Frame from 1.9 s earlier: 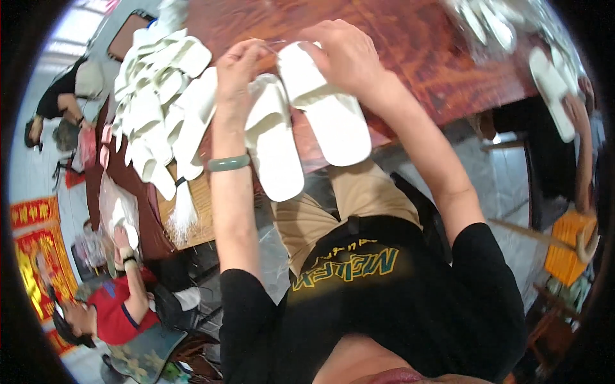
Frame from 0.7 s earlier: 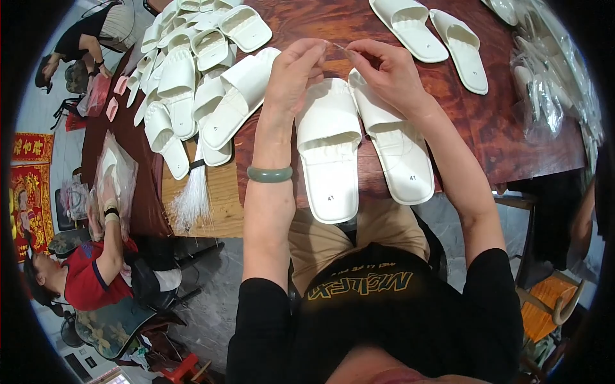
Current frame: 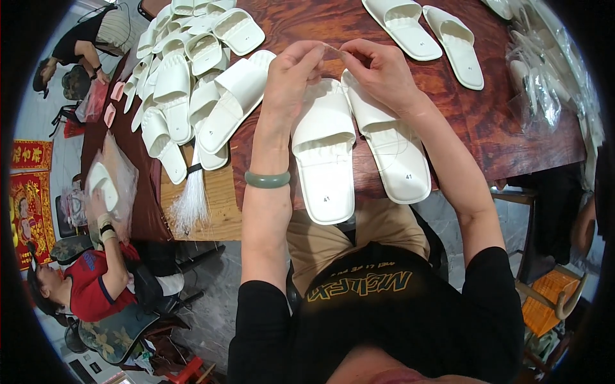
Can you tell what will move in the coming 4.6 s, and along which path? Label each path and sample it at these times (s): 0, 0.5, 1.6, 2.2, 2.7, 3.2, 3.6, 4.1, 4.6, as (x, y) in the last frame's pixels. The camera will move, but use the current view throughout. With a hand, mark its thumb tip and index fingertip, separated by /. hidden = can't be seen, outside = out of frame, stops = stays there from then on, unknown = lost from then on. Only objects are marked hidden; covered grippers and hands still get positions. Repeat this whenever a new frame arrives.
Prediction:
thin clear plastic tie: (332, 49) (335, 50) (339, 54) (343, 55) (343, 48) (347, 53) (346, 53) stops
left hand: (321, 48)/(326, 46) (325, 52)/(332, 49) (330, 54)/(337, 54) (334, 55)/(342, 54) (335, 50)/(342, 51) (337, 53)/(344, 56) stops

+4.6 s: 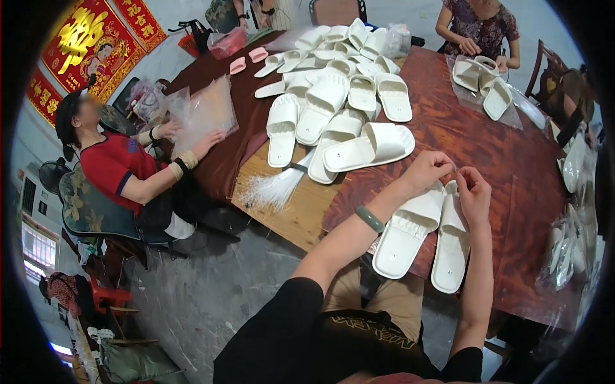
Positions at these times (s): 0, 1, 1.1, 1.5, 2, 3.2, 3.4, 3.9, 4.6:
white slipper: (407, 230) (407, 230) (407, 230) (407, 230) (407, 230) (419, 200) (424, 187) (399, 155) (295, 105)
white slipper: (452, 237) (452, 237) (452, 237) (452, 237) (452, 237) (451, 231) (441, 231) (414, 202) (305, 120)
left hand: (451, 167)/(453, 171) (453, 168)/(454, 171) (453, 169)/(455, 172) (453, 169)/(455, 172) (447, 158)/(449, 161) (445, 220)/(429, 212) (437, 206)/(430, 205) (398, 176)/(405, 173) (306, 102)/(308, 105)
right hand: (460, 173)/(461, 173) (460, 174)/(460, 174) (461, 174)/(461, 174) (462, 174)/(462, 175) (463, 173)/(463, 177) (476, 164)/(472, 167) (495, 167)/(491, 166) (479, 173)/(477, 176) (463, 163)/(461, 164)

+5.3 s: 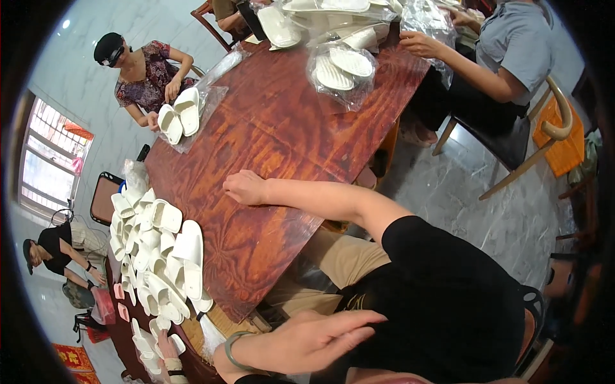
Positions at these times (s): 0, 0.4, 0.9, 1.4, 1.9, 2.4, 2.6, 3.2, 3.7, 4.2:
white slipper: (189, 257) (189, 257) (189, 257) (189, 257) (189, 257) (202, 272) (219, 272) (260, 191) (253, 211) (253, 211)
white slipper: (186, 280) (186, 280) (186, 280) (186, 280) (186, 280) (186, 266) (183, 274) (233, 246) (230, 263) (230, 263)
left hand: (359, 337)/(374, 315) (323, 296)/(335, 286) (278, 170)/(285, 171) (271, 170)/(284, 174) (242, 220)/(253, 218) (177, 260)/(188, 260) (175, 266)/(182, 264) (222, 246)/(236, 237) (250, 262)/(218, 256) (238, 268)/(245, 270)
right hand: (229, 193)/(229, 190) (337, 162)/(329, 155) (311, 155)/(302, 150) (281, 155)/(273, 152) (250, 166)/(240, 160) (195, 253)/(177, 244) (208, 250)/(191, 245) (259, 173)/(231, 175) (239, 263)/(240, 262) (226, 239)/(225, 235)

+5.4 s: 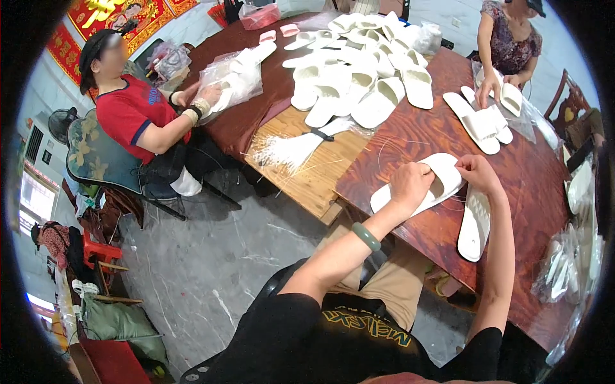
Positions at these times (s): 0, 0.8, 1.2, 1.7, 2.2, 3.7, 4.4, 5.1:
white slipper: (419, 185) (420, 187) (420, 183) (419, 185) (420, 185) (434, 200) stops
thin clear plastic tie: (442, 170) (442, 173) (448, 170) (448, 177) (448, 179) (468, 177) (457, 212) (478, 203)
left hand: (432, 173)/(427, 177) (430, 184)/(427, 186) (431, 182)/(427, 184) (432, 184)/(431, 180) (430, 181)/(427, 182) (474, 164)/(472, 170) (471, 145)/(465, 146) (480, 180)/(477, 182)
right hand: (458, 169)/(459, 170) (450, 175)/(447, 172) (453, 171)/(451, 171) (454, 180)/(451, 174) (460, 174)/(464, 178) (471, 197)/(467, 181) (467, 236)/(467, 224) (475, 228)/(477, 236)

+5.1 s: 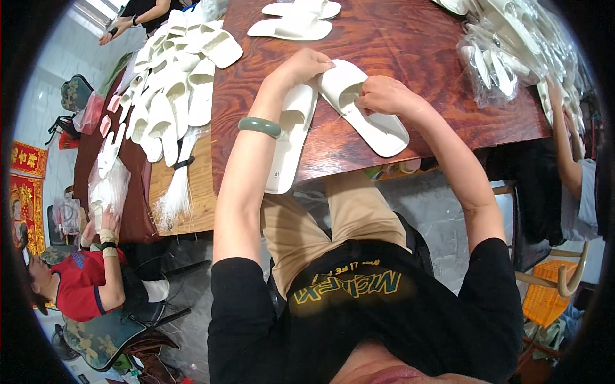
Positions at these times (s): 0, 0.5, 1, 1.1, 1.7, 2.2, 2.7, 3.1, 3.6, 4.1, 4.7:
thin clear plastic tie: (346, 84) (346, 80) (309, 54) (301, 55) (310, 53) (309, 58) stops
left hand: (330, 65)/(332, 69) (335, 67)/(340, 67) (303, 44)/(311, 48) (294, 46)/(303, 48) (293, 45)/(304, 53) (292, 55)/(299, 51) (297, 60)/(305, 56) (295, 60)/(298, 59) stops
right hand: (362, 107)/(372, 111) (357, 89)/(362, 90) (318, 53)/(318, 50) (308, 57)/(306, 56) (318, 49)/(314, 49) (316, 53)/(310, 53) (314, 53)/(308, 53) (314, 58)/(311, 55) stops

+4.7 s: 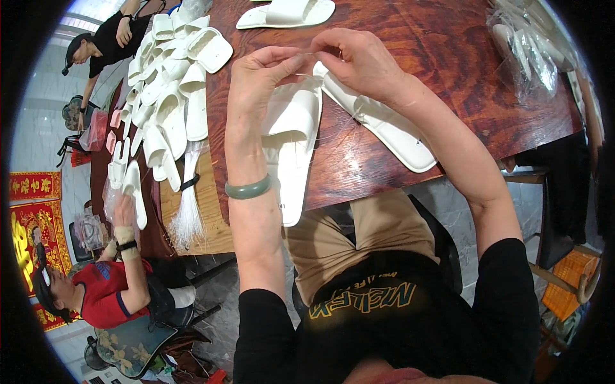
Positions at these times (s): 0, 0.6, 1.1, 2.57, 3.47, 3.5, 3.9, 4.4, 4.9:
white slipper: (292, 148) (292, 148) (292, 148) (292, 148) (292, 148) (292, 148) (292, 148) (292, 148) (291, 132)
thin clear plastic tie: (309, 53) (310, 55) (313, 56) (312, 56) (312, 56) (312, 56) (317, 133) (317, 133) (338, 112)
left hand: (299, 57)/(302, 52) (301, 59)/(303, 54) (303, 60)/(305, 55) (304, 59)/(307, 56) (304, 60)/(307, 56) (304, 60)/(307, 55) (212, 36)/(214, 31) (120, 247)/(132, 212) (326, 95)/(311, 113)
right hand: (323, 53)/(318, 47) (323, 55)/(316, 48) (322, 56)/(316, 48) (323, 55)/(316, 48) (322, 55)/(315, 48) (322, 55)/(315, 49) (332, 26)/(333, 29) (359, 19)/(358, 31) (345, 27)/(350, 38)

